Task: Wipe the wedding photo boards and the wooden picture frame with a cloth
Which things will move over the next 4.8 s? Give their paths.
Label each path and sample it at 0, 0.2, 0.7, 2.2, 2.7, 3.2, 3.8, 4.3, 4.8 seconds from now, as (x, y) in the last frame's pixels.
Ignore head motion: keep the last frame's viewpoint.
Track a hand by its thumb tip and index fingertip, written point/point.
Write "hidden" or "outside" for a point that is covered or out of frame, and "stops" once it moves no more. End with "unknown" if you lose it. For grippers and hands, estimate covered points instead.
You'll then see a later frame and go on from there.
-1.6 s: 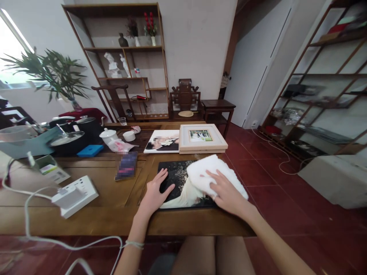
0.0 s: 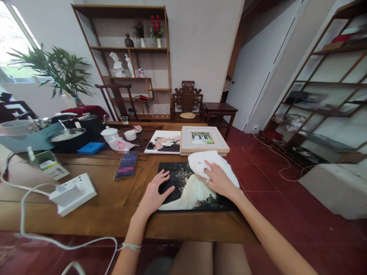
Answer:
white fluffy cloth: (211, 168) (216, 189) (212, 169) (203, 168) (205, 202) (206, 167) (201, 169) (202, 204) (200, 168)
left hand: (173, 187)/(172, 178) (173, 186)/(171, 176) (173, 187)/(171, 177) (172, 185)/(172, 176) (171, 184)/(172, 175) (168, 183)/(172, 176) (164, 181)/(172, 176) (165, 181)/(172, 175) (165, 178)/(172, 172)
right hand: (204, 178)/(201, 176) (217, 210)/(208, 209) (209, 181)/(211, 183) (196, 180)/(195, 180) (206, 228)/(197, 226) (199, 182)/(196, 180) (190, 181)/(189, 179) (195, 233)/(190, 228) (188, 181)/(186, 178)

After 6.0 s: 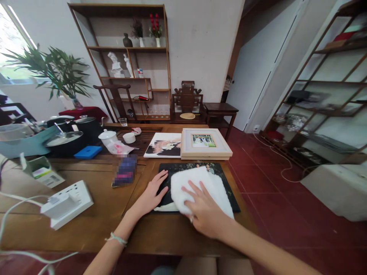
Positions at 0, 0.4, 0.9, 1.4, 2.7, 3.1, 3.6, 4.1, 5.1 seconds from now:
white fluffy cloth: (200, 193) (202, 175) (191, 206) (189, 168) (212, 172) (218, 191) (213, 171) (211, 204) (207, 192)
right hand: (186, 215)/(182, 210) (190, 189)/(187, 185) (186, 240)/(179, 234) (175, 171)/(174, 172) (207, 183)/(207, 183) (212, 210)/(210, 211) (206, 181)/(206, 182) (205, 228)/(201, 228) (198, 210)/(195, 208)

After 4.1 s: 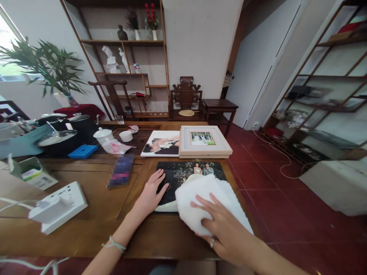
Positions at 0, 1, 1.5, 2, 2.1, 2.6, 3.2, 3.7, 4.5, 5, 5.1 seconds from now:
white fluffy cloth: (210, 205) (207, 192) (205, 188) (201, 167) (201, 167) (197, 187) (206, 202) (200, 166) (195, 173) (197, 184) (198, 172)
right hand: (205, 230)/(200, 230) (197, 211)/(194, 209) (190, 208)/(188, 204) (187, 181)/(188, 177) (188, 180)/(187, 177) (189, 208)/(185, 203) (192, 224)/(185, 217) (189, 177)/(186, 174) (184, 188)/(179, 184) (186, 199)/(183, 195) (185, 184)/(184, 181)

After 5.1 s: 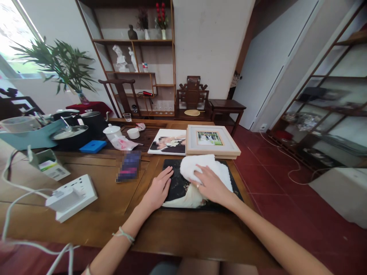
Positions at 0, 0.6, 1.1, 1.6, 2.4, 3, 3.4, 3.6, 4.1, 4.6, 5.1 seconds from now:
white fluffy cloth: (205, 171) (201, 185) (186, 164) (218, 164) (220, 179) (210, 205) (216, 167) (215, 171) (212, 175) (205, 197) (212, 168)
right hand: (192, 182)/(190, 180) (194, 202)/(191, 200) (172, 166)/(173, 168) (212, 168)/(211, 169) (213, 189)/(215, 188) (216, 233)/(208, 233) (211, 176)/(208, 174) (214, 187)/(210, 187) (211, 190)/(208, 191) (205, 224)/(196, 222) (205, 183)/(199, 181)

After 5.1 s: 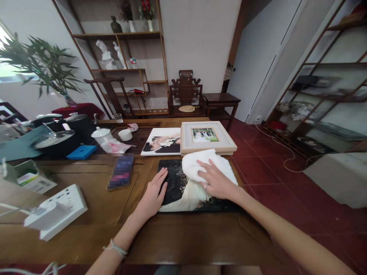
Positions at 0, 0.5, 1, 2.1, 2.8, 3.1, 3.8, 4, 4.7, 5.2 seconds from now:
white fluffy cloth: (208, 167) (198, 177) (197, 192) (192, 202) (180, 163) (204, 165) (205, 181) (207, 163) (209, 171) (210, 210)
left hand: (167, 183)/(170, 171) (165, 183)/(171, 173) (165, 183)/(171, 173) (162, 179)/(168, 170) (168, 184)/(171, 178) (168, 184)/(173, 178) stops
right hand: (202, 184)/(195, 182) (196, 199)/(188, 195) (193, 221)/(183, 217) (197, 233)/(187, 232) (168, 169)/(167, 170) (198, 171)/(194, 168) (205, 201)/(199, 200) (203, 174)/(199, 174) (210, 185)/(205, 184) (217, 241)/(204, 239)

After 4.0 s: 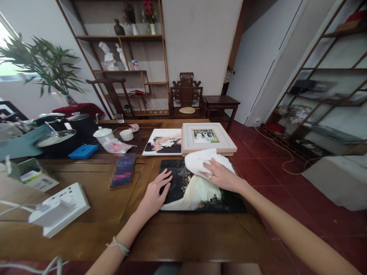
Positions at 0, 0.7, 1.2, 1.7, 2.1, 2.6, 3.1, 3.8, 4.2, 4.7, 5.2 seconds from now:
white fluffy cloth: (208, 163) (210, 171) (211, 208) (215, 162) (220, 208) (214, 163) (214, 192) (220, 195) (210, 176) (208, 191) (199, 162)
right hand: (204, 174)/(200, 174) (210, 185)/(206, 184) (218, 239)/(205, 237) (213, 174)/(209, 171) (228, 238)/(221, 239) (211, 174)/(207, 172) (219, 214)/(212, 211) (224, 218)/(220, 219) (208, 190)/(205, 190) (208, 216)/(199, 212) (192, 174)/(188, 173)

